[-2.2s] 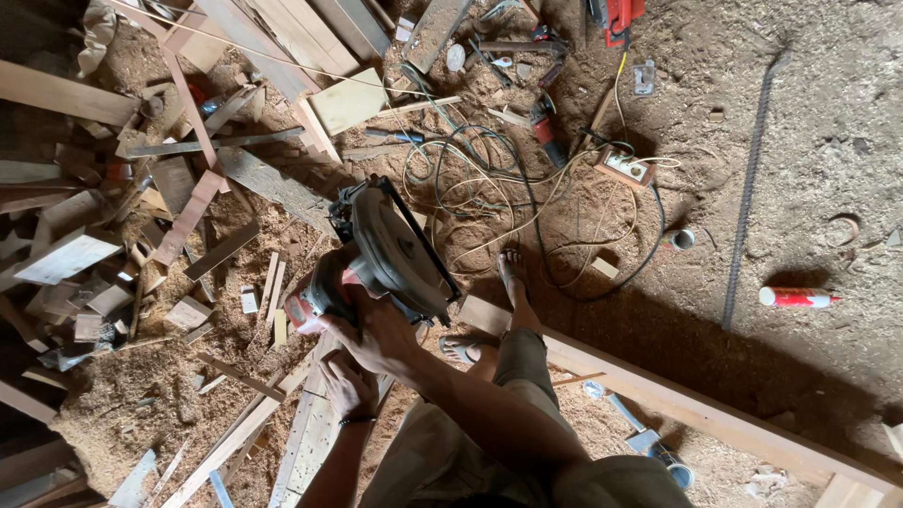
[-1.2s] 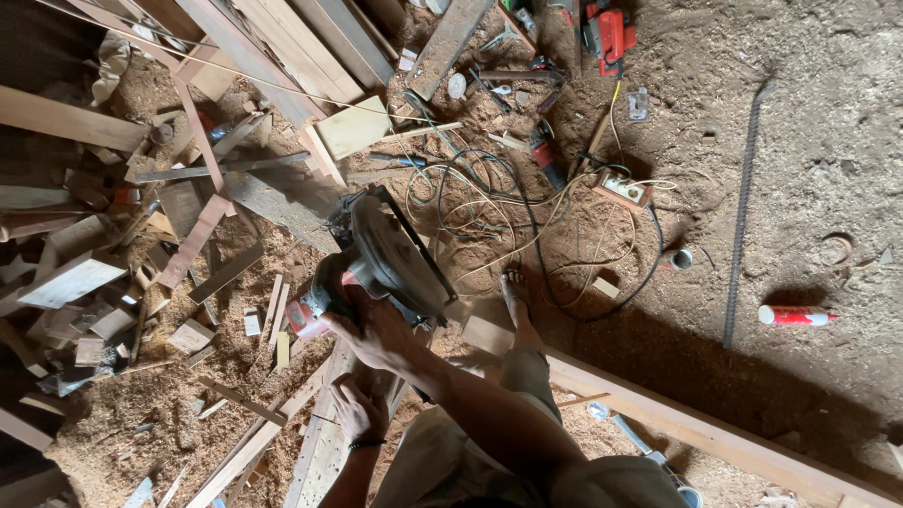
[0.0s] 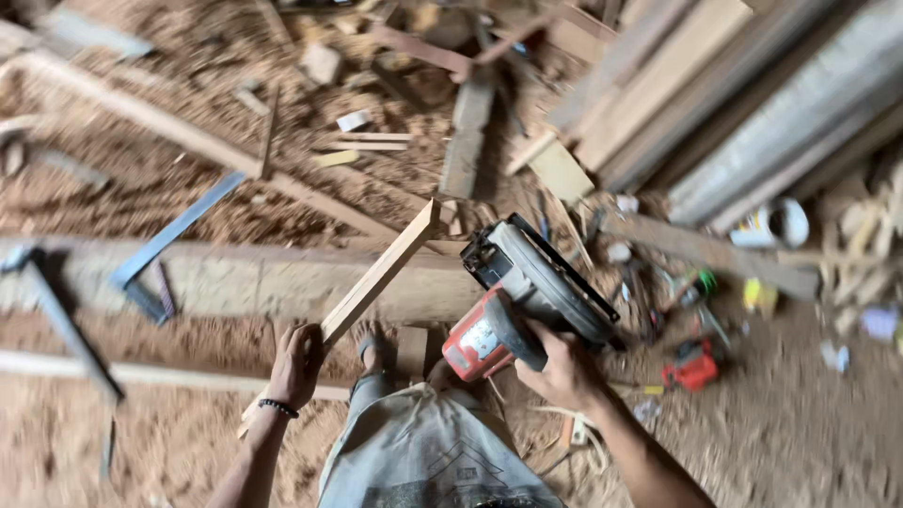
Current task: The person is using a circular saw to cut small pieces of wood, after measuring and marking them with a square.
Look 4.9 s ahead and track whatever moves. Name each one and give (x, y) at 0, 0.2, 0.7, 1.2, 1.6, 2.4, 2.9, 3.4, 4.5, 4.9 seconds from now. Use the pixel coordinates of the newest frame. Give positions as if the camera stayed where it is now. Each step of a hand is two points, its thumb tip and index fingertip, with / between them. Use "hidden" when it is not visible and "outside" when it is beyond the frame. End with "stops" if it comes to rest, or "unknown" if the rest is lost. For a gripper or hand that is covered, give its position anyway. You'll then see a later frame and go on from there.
red and grey circular saw: (519, 299) (454, 275) (387, 259) stops
pale thin wood strip: (361, 299) (328, 324) (258, 337) (215, 323) (243, 284) (241, 272) (230, 267) (230, 267) (216, 234) (5, 255)
brownish thin wood strip: (357, 292) (320, 321) (250, 332) (208, 317) (236, 279) (233, 267) (226, 262) (226, 262) (210, 232) (18, 243)
metal try square: (172, 233) (172, 233) (172, 233) (172, 233) (172, 233) (172, 233) (172, 230) (173, 192) (265, 224) (296, 235)
pink striped pencil: (164, 286) (164, 286) (164, 286) (164, 286) (164, 286) (177, 269) (229, 221) (232, 265) (279, 243) (219, 268)
left hand: (329, 345)/(318, 327) (302, 392)/(294, 377) (233, 392)/(228, 376) (206, 350)/(191, 332) (237, 305)/(226, 292) (226, 290)/(223, 288) (153, 275)/(106, 271) (168, 260)/(157, 262) (211, 265)/(198, 259) (36, 271)/(38, 254)
right hand: (514, 367)/(513, 331) (472, 317)/(452, 293) (402, 289)/(389, 269) (416, 291)/(413, 264) (296, 270)/(299, 259) (177, 263)/(186, 267) (232, 212)/(236, 216) (226, 284)/(232, 277) (250, 258)/(270, 231) (260, 300)/(259, 285)

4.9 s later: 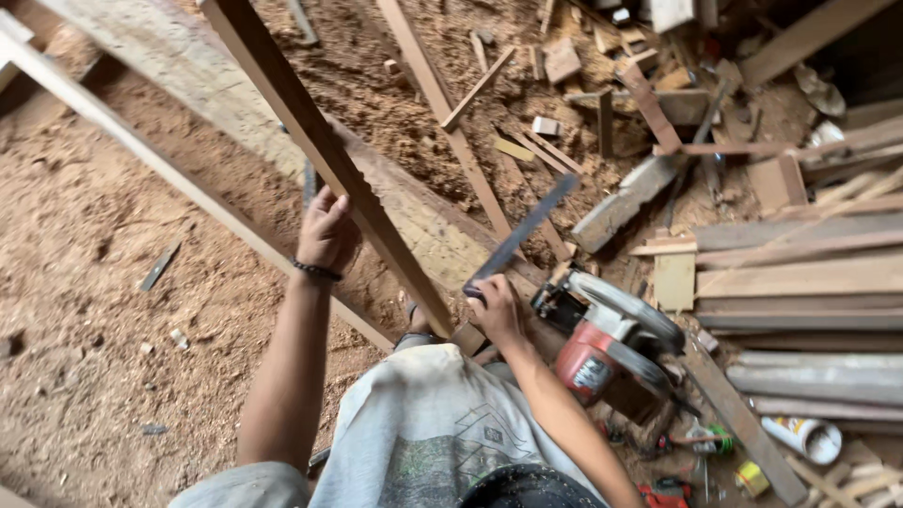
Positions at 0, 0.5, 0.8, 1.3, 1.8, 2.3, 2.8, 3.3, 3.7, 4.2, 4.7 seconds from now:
pale thin wood strip: (327, 162) (387, 229) (399, 232) (409, 228) (385, 202) (349, 176) (349, 171) (344, 169) (337, 166) (329, 156) (329, 156)
brownish thin wood strip: (339, 155) (386, 220) (390, 222) (397, 211) (371, 147) (325, 95) (283, 59) (237, 44) (216, 11) outside outside
metal try square: (509, 247) (509, 243) (511, 243) (523, 233) (511, 247) stops
pink striped pencil: (529, 301) (437, 272) (445, 266) (457, 257) (412, 219) (368, 186) (370, 180) (374, 180) (370, 178) (423, 237) (476, 295)
ball-peen hammer: (309, 176) (309, 176) (309, 176) (305, 185) (194, 79) (172, 24) (154, 54) (146, 57) (140, 43) stops
left hand: (348, 194)/(349, 174) (401, 242)/(402, 230) (406, 244)/(403, 219) (323, 237)/(304, 227) (219, 128)/(192, 119) (177, 83)/(154, 62) (153, 118)/(129, 91) (188, 122)/(147, 95) (185, 93)/(129, 64) (222, 75)/(203, 41) (210, 79)/(201, 54)
right hand: (468, 298)/(474, 284) (412, 297)/(431, 272) (425, 285)/(438, 269) (441, 271)/(453, 257) (406, 230)/(412, 221) (369, 197)/(376, 186) (366, 194)/(375, 178) (366, 197)/(376, 179) (362, 196)/(371, 174) (404, 205)/(417, 180) (472, 299)/(483, 286)

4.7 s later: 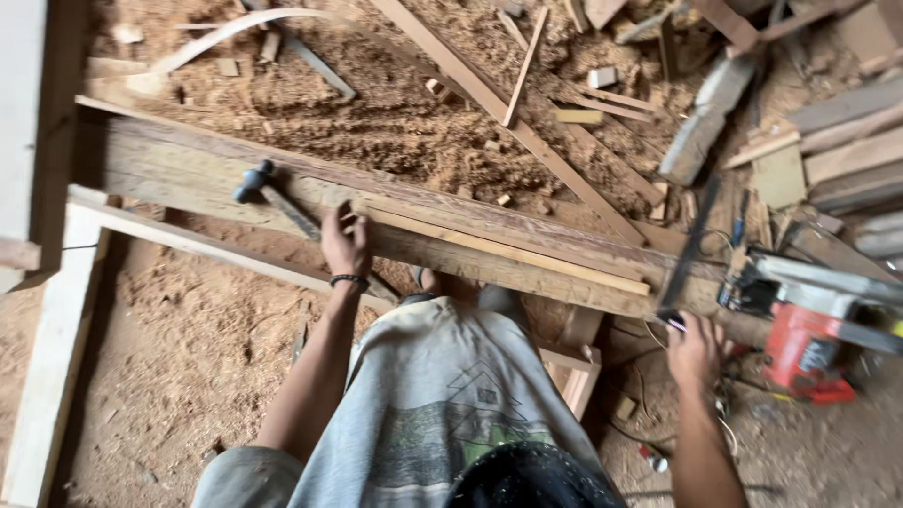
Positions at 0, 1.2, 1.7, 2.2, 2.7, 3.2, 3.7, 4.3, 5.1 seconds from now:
metal try square: (684, 261) (485, 232) stops
pink striped pencil: (676, 323) (551, 279) (547, 276) (541, 274) (537, 273) (563, 295) (542, 283) (530, 279) (528, 278)
left hand: (362, 219)/(346, 200) (383, 221)/(367, 206) (383, 215)/(368, 208) stops
right hand: (669, 326)/(680, 312) (528, 267)/(523, 263) (525, 268)/(523, 266) (525, 265)/(542, 263) (522, 267)/(539, 264) (548, 284)/(553, 299) (532, 276)/(532, 271) (523, 271)/(523, 269) (520, 270)/(519, 268)

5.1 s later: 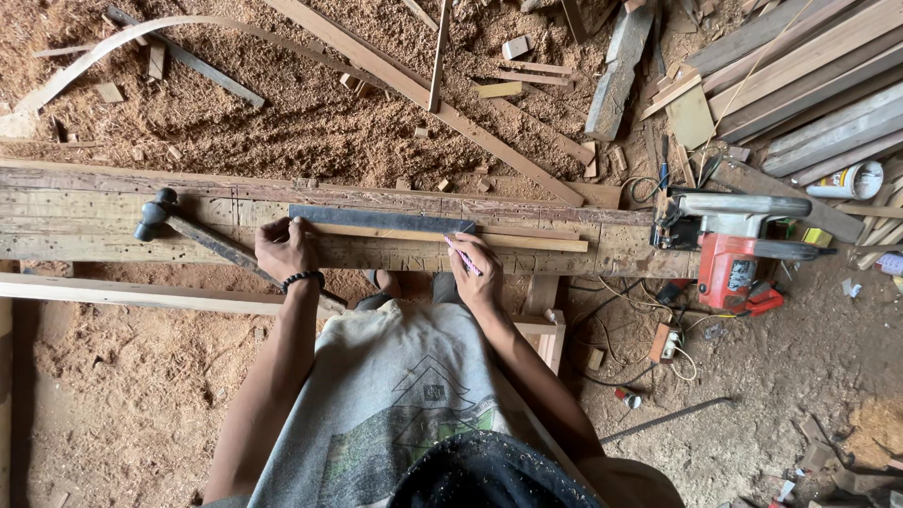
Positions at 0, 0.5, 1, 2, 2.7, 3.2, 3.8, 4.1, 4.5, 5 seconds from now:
metal try square: (409, 222) (408, 222) (451, 207) (532, 232) (540, 233) (538, 236) (520, 202) (459, 188) (466, 184) (476, 195)
pink striped pencil: (463, 255) (500, 260) (518, 257) (611, 256) (612, 264) (611, 266) (503, 271) (450, 274) (451, 263) (451, 265)
left hand: (297, 221)/(286, 223) (297, 222)/(286, 223) (287, 216)/(268, 218) (423, 240)/(412, 200) (418, 240)/(409, 194) (428, 235)/(411, 201) (413, 241)/(421, 214) (409, 250)/(433, 210) (419, 245)/(438, 229) (417, 243)/(433, 234)
right hand: (454, 249)/(452, 248) (492, 256)/(485, 251) (489, 258)/(494, 255) (598, 258)/(601, 257) (591, 260)/(597, 264) (592, 267)/(595, 266) (502, 267)/(510, 249) (453, 274)/(453, 255) (448, 265)/(449, 246) (442, 270)/(449, 251)

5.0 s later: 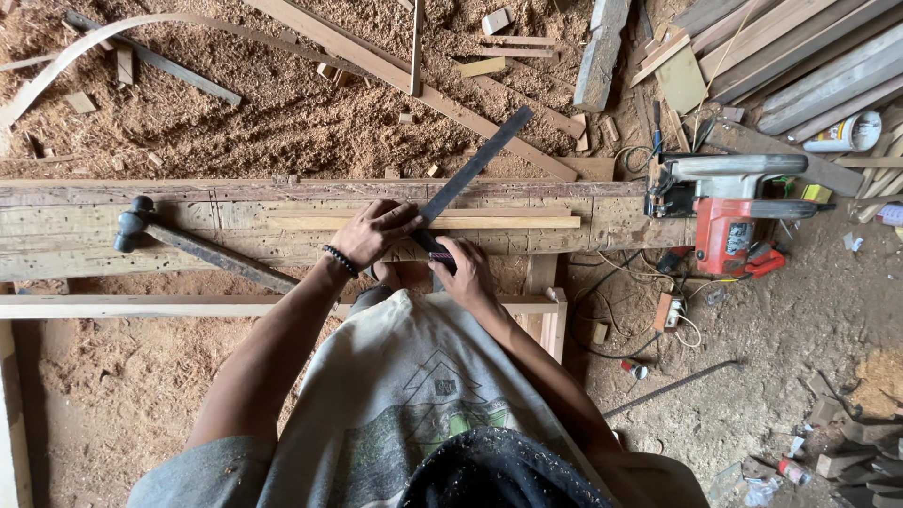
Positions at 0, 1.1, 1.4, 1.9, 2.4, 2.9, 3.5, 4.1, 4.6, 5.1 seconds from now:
brownish thin wood strip: (449, 213) (449, 213) (449, 213) (449, 213) (449, 213) (449, 213) (449, 213) (389, 194) outside outside
metal try square: (460, 181) (459, 179) (459, 179) (460, 182) (459, 182) (460, 181) (463, 184) (491, 193) (264, 222) (232, 207)
pink striped pencil: (440, 254) (460, 215) (461, 215) (464, 217) (459, 222) (469, 220) (466, 250) (491, 265) (310, 266) (287, 257)
left hand: (404, 234)/(419, 224) (406, 235)/(419, 224) (407, 235)/(418, 224) (408, 236)/(420, 225) (409, 235)/(418, 224) (409, 235)/(420, 224) (397, 226)/(408, 203) (364, 192)/(361, 186) (49, 275)/(53, 273) (89, 274)/(80, 280)
right hand: (432, 260)/(437, 240) (452, 214)/(447, 219) (453, 212)/(447, 219) (454, 214)/(449, 219) (447, 217)/(442, 224) (457, 217)/(451, 220) (448, 256)/(452, 242) (469, 268)/(473, 260) (303, 277)/(305, 275) (278, 262)/(273, 258)

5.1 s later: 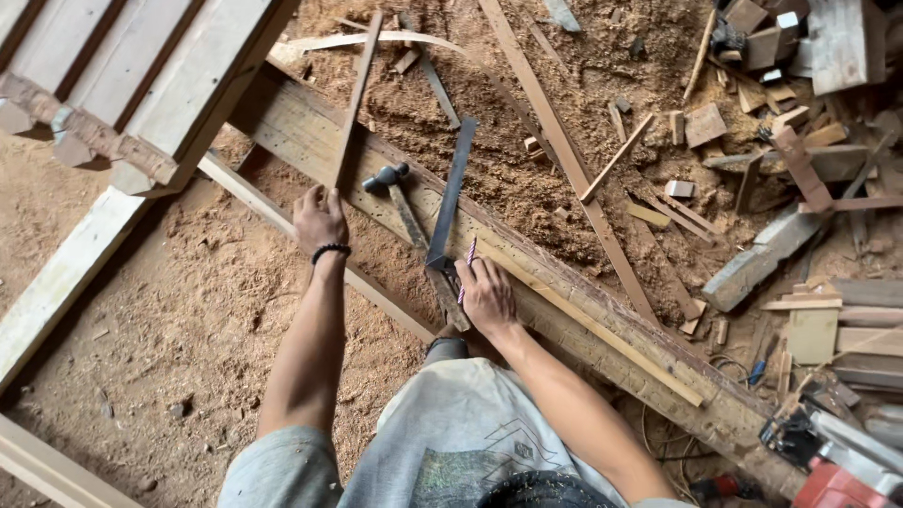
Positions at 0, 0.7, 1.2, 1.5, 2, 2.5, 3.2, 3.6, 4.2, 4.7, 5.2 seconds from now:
red and grey circular saw: (844, 466) (844, 466) (844, 466) (844, 466) (858, 474) (811, 402) (710, 353) (707, 349) (703, 348) stops
pale thin wood strip: (578, 316) (591, 324) (600, 309) (662, 307) (655, 308) (680, 265) (690, 227) stops
brownish thin wood strip: (347, 134) (395, 195) (395, 195) (395, 195) hidden hidden hidden hidden hidden hidden hidden
pink striped pencil: (467, 271) (542, 311) stops
left hand: (333, 191)/(322, 190) (501, 277)/(514, 256) (525, 282)/(535, 265) (577, 343)/(562, 333) (602, 415)/(603, 381) (659, 376)/(645, 359) (654, 384)/(645, 372) (658, 380)/(644, 365) (658, 377)/(644, 362) stops
right hand: (464, 271)/(460, 266) (542, 328)/(537, 318) (599, 368)/(610, 357) outside (890, 486)/outside (868, 450)/(848, 452) (733, 391)/(727, 379) (729, 390)/(725, 376) stops

